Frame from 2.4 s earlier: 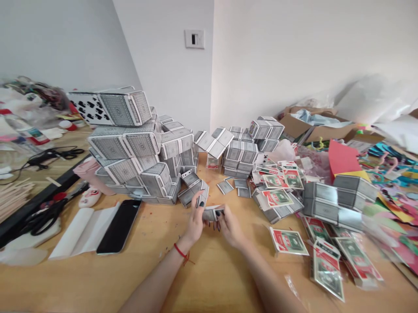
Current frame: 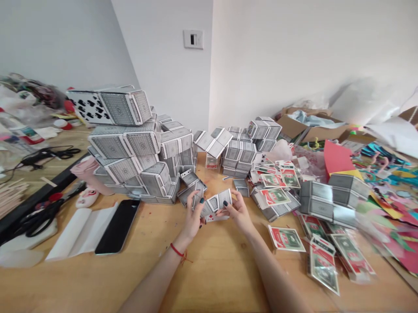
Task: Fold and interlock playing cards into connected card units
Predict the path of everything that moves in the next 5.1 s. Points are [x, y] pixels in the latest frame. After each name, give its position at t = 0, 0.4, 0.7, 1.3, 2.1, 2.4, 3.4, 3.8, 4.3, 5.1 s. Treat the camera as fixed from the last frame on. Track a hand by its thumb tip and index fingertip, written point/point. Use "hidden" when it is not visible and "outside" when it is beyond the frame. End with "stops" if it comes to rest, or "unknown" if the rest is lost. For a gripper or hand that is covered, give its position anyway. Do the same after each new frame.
strip of interlocked grey-backed cards: [205, 206] [207, 207] [207, 209] [207, 210] [207, 211] [209, 211] [209, 211] [208, 210] [202, 197] [202, 217]
folded grey-backed card: [225, 198] [227, 201] [227, 203] [227, 204] [223, 205] [225, 206] [224, 207] [221, 208] hidden hidden
left hand: [203, 202]/[200, 194] [204, 204]/[202, 194] [203, 205]/[201, 195] [204, 206]/[202, 196] [203, 205]/[206, 200] [205, 207]/[207, 200] [204, 208]/[208, 202] [204, 209]/[208, 203] [205, 207]/[200, 189] [204, 206]/[204, 195]
right hand: [227, 204]/[230, 193] [228, 204]/[230, 197] [229, 203]/[231, 200] [228, 204]/[231, 201] [220, 208]/[224, 205] [221, 208]/[225, 207] [221, 209]/[222, 209] [219, 211]/[219, 212] [227, 212]/[224, 197] [227, 210]/[227, 204]

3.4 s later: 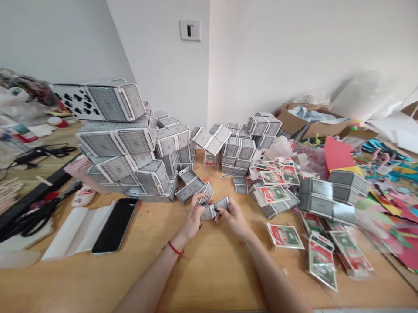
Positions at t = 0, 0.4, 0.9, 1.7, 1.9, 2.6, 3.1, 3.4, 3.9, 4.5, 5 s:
strip of interlocked grey-backed cards: [207, 210] [206, 209] [199, 196] [200, 216] [198, 212] [196, 213] [195, 214] stops
red diamonds playing card: [215, 214] [215, 214] [215, 214] [218, 210] [220, 208] [230, 194] [226, 202] [226, 204] [227, 207] stops
left hand: [202, 207]/[206, 200] [201, 208]/[206, 201] [203, 206]/[197, 188] [201, 205]/[201, 194] [200, 205]/[202, 193] [199, 206]/[206, 196] [198, 208]/[206, 199] [198, 210]/[207, 203] stops
right hand: [219, 208]/[220, 208] [217, 210]/[217, 210] [225, 210]/[222, 195] [225, 208]/[225, 202] [227, 203]/[226, 202] [240, 193]/[238, 192] [234, 198]/[232, 199] [235, 200]/[232, 202] [234, 201]/[231, 203] stops

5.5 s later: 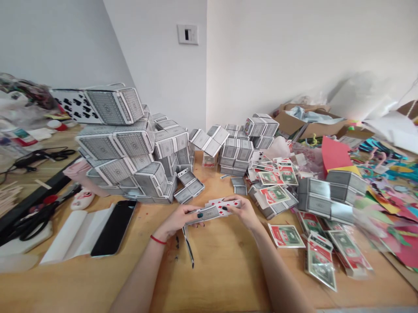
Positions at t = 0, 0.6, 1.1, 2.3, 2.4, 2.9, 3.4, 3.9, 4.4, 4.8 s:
right hand: [227, 207]/[225, 201] [227, 207]/[224, 208] [225, 207]/[225, 208] [223, 207]/[222, 209] [222, 207]/[221, 209] [220, 207]/[218, 209] [221, 207]/[222, 208] [219, 208]/[219, 208] [219, 208]/[216, 205] [217, 213]/[215, 208]

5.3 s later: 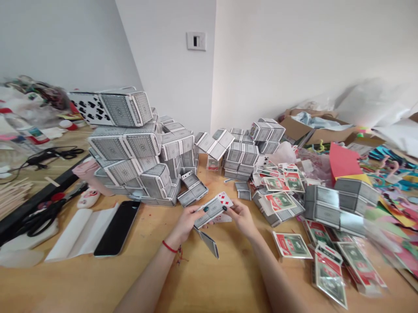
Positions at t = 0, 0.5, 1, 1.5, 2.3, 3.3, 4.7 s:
strip of interlocked grey-backed cards: [206, 217] [206, 221] [197, 253] [195, 253] [194, 257] [200, 218] [208, 208]
red diamonds playing card: [223, 217] [223, 217] [223, 217] [223, 217] [223, 217] [223, 210] [238, 212]
left hand: [209, 211]/[213, 212] [210, 213]/[213, 213] [208, 208]/[214, 215] [209, 211]/[209, 217] [210, 211]/[209, 220] [204, 209]/[210, 206] [204, 213]/[202, 201]
right hand: [225, 209]/[222, 205] [225, 211]/[218, 204] [222, 218]/[210, 211] [219, 210]/[215, 216] [217, 213]/[218, 218] [229, 204]/[226, 201] [242, 202]/[239, 199]

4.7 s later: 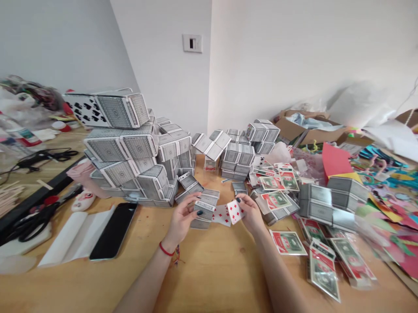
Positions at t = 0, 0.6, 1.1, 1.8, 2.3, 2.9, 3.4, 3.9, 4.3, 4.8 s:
strip of interlocked grey-backed cards: [205, 209] [206, 199] [192, 213] [200, 207] [204, 205] [205, 199] [205, 202] [204, 202] [202, 200] [197, 196]
red diamonds playing card: [235, 211] [229, 235] [217, 251] [221, 246] [226, 239] [235, 226] [240, 209] [233, 212] [236, 207] [236, 198]
left hand: [201, 213]/[199, 201] [204, 215]/[199, 209] [191, 204]/[192, 192] [198, 190]/[200, 194] [203, 197]/[214, 198] [212, 206]/[213, 204] [198, 197]/[202, 199] [211, 207]/[205, 198] [210, 206]/[199, 193] [205, 204]/[192, 191]
right hand: [238, 202]/[236, 199] [221, 211]/[220, 213] [206, 221]/[208, 229] [212, 217]/[216, 225] [219, 212]/[221, 216] [239, 200]/[236, 201] [243, 197]/[243, 200] [242, 200]/[242, 198] [245, 199]/[245, 198] [240, 205]/[239, 195]

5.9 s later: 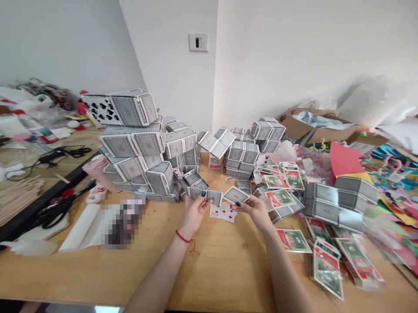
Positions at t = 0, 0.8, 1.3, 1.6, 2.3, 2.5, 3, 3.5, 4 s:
strip of interlocked grey-backed cards: [201, 189] [202, 191] [202, 192] [204, 201] [201, 204] [201, 205] [201, 203] stops
red diamonds playing card: [236, 197] [232, 206] [230, 214] [221, 229] [212, 228] [211, 228] [212, 229] [214, 225] [214, 225]
left hand: [205, 197]/[197, 188] [207, 199]/[198, 190] [207, 198]/[205, 198] [199, 191]/[208, 184] [196, 186]/[201, 190] [197, 187]/[202, 191] [198, 187]/[204, 191] [200, 188]/[208, 192] [200, 190]/[208, 193]
right hand: [239, 205]/[237, 200] [240, 212]/[239, 217] [232, 217]/[230, 225] [223, 235]/[219, 237] [207, 226]/[210, 231] [207, 226]/[209, 232] [208, 224]/[212, 230] [211, 222]/[213, 223] [210, 222]/[211, 233]

